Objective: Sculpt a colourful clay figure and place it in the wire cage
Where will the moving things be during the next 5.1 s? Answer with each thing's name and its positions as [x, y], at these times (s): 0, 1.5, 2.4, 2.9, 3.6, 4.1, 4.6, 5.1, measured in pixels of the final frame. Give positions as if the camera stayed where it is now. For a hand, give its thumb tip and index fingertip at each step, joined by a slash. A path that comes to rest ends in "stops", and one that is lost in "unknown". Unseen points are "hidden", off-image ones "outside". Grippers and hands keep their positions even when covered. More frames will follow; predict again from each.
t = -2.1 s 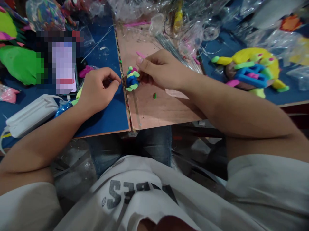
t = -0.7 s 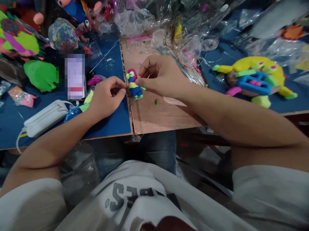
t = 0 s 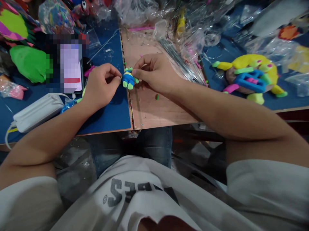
small clay figure with magenta head and blue shorts: [129, 78] [120, 68] [120, 64] [113, 59] [102, 43] [107, 36] [149, 30] [162, 43]
small wire cage with magenta handle: hidden hidden hidden [169, 34] [137, 72] [143, 67] [143, 73] [143, 73]
left hand: [124, 78]/[120, 79] [116, 71]/[109, 65] [123, 75]/[117, 67] [114, 69]/[111, 65] [104, 52]/[100, 47] [107, 47]/[105, 44] [154, 52]/[140, 38] [152, 55]/[151, 43]
right hand: [123, 74]/[135, 75] [126, 72]/[124, 65] [126, 71]/[127, 69] [180, 33]/[181, 27] [140, 75]/[137, 72] [149, 69]/[153, 67] [161, 63]/[154, 48] [171, 60]/[171, 48]

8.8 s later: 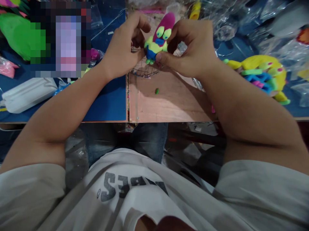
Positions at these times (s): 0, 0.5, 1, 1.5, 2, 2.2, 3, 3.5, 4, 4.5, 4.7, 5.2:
small clay figure with magenta head and blue shorts: [158, 40] [161, 41] [158, 44] [161, 47] [163, 47] [164, 47] [161, 45] [159, 42] [160, 39] [163, 33] [162, 34] [166, 32]
left hand: [144, 51]/[149, 36] [143, 50]/[149, 36] [136, 54]/[150, 40] [131, 54]/[146, 39] [123, 43]/[136, 35] [122, 43]/[134, 35] [140, 58]/[145, 56] [137, 57]/[137, 61] [140, 57]/[140, 57] [138, 59]/[142, 57] [137, 60]/[142, 57] [137, 59]/[140, 55]
right hand: [156, 59]/[164, 54] [156, 55]/[160, 53] [154, 60]/[161, 58] [165, 64]/[157, 52] [168, 58]/[174, 52] [178, 44]/[175, 42] [162, 71]/[162, 30] [155, 60]/[163, 15] [156, 53]/[173, 2] [160, 53]/outside [161, 51]/outside [165, 51]/outside

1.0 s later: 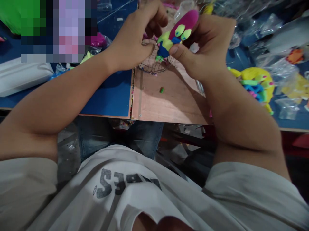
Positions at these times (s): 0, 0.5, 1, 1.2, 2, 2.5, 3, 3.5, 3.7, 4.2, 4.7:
small clay figure with magenta head and blue shorts: [174, 37] [177, 41] [175, 42] [175, 42] [176, 39] [176, 34] [177, 31] [185, 23] [184, 24] [187, 23] [202, 9]
left hand: [147, 45]/[165, 31] [142, 44]/[159, 30] [133, 31]/[150, 23] [133, 30]/[149, 22] [151, 51]/[157, 49] [148, 49]/[148, 53] [150, 49]/[151, 50] [148, 52]/[153, 50] [147, 52]/[152, 50] [147, 51]/[151, 47] [146, 50]/[150, 48]
right hand: [168, 54]/[174, 53] [178, 60]/[169, 46] [179, 55]/[185, 49] [189, 41]/[188, 39] [172, 68]/[178, 23] [169, 54]/[184, 4] [170, 46]/outside [178, 46]/outside [179, 44]/outside [182, 45]/outside [205, 21]/outside

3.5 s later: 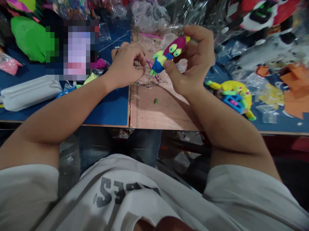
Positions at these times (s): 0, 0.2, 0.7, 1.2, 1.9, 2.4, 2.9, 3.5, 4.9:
small clay figure with magenta head and blue shorts: [167, 55] [167, 56] [169, 55] [179, 46] [171, 15] [169, 32] [174, 30] [176, 30] [164, 37]
left hand: [142, 72]/[146, 71] [141, 72]/[146, 71] [141, 71]/[145, 68] [141, 71]/[143, 69] [151, 37]/[144, 48] [155, 39]/[143, 52] [156, 44]/[147, 50] [152, 48]/[149, 46] [151, 55]/[144, 46]
right hand: [164, 70]/[183, 31] [165, 69]/[184, 32] [168, 69]/[187, 30] [181, 54]/[200, 22] [180, 10]/outside [178, 28]/[184, 20] [183, 27]/[189, 16] [187, 27]/[193, 17] [163, 47]/[178, 29]

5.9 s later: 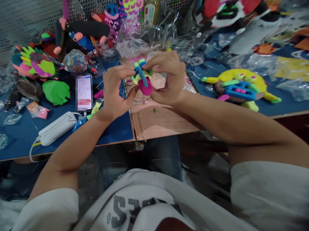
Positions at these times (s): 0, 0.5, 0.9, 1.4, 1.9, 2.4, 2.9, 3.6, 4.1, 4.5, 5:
small clay figure with magenta head and blue shorts: [142, 77] [143, 78] [142, 76] [139, 73] [144, 63] [131, 70] [131, 73] [130, 73] [130, 76] stops
left hand: [140, 89]/[137, 77] [140, 90]/[139, 76] [141, 90]/[138, 76] [133, 81]/[129, 68] [129, 84]/[126, 84] [129, 83]/[122, 81] [127, 87]/[120, 78] [130, 88]/[123, 76] [124, 86]/[120, 79] [120, 87]/[120, 79] [121, 86]/[122, 82]
right hand: [142, 87]/[145, 73] [143, 86]/[149, 70] [143, 89]/[149, 69] [138, 83]/[143, 70] [142, 71]/[153, 58] [126, 79]/[139, 61] [126, 82]/[137, 63] [126, 84]/[136, 64] [127, 85]/[134, 66] [128, 85]/[135, 62] [129, 87]/[135, 64]

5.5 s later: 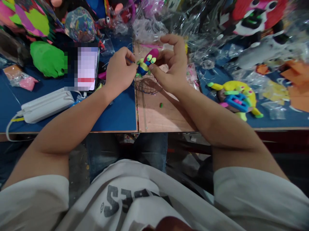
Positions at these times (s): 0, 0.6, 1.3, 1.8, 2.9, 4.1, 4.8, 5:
small clay figure with magenta head and blue shorts: [147, 62] [151, 59] [154, 57] [150, 60] [158, 52] [169, 62] [166, 67] [162, 67]
small wire cage with magenta handle: [147, 83] [149, 83] [151, 83] [150, 82] [150, 81] [153, 80] stops
left hand: [132, 68]/[133, 64] [146, 71]/[150, 56] [141, 73]/[145, 61] [136, 72]/[140, 66] [140, 71]/[137, 67] [143, 69]/[140, 69] stops
right hand: [147, 71]/[160, 43] [154, 66]/[168, 38] [157, 66]/[172, 33] [152, 64]/[157, 47] [150, 73]/[169, 27] [165, 78]/[174, 37] [168, 78]/[174, 45] [169, 75]/[170, 56]

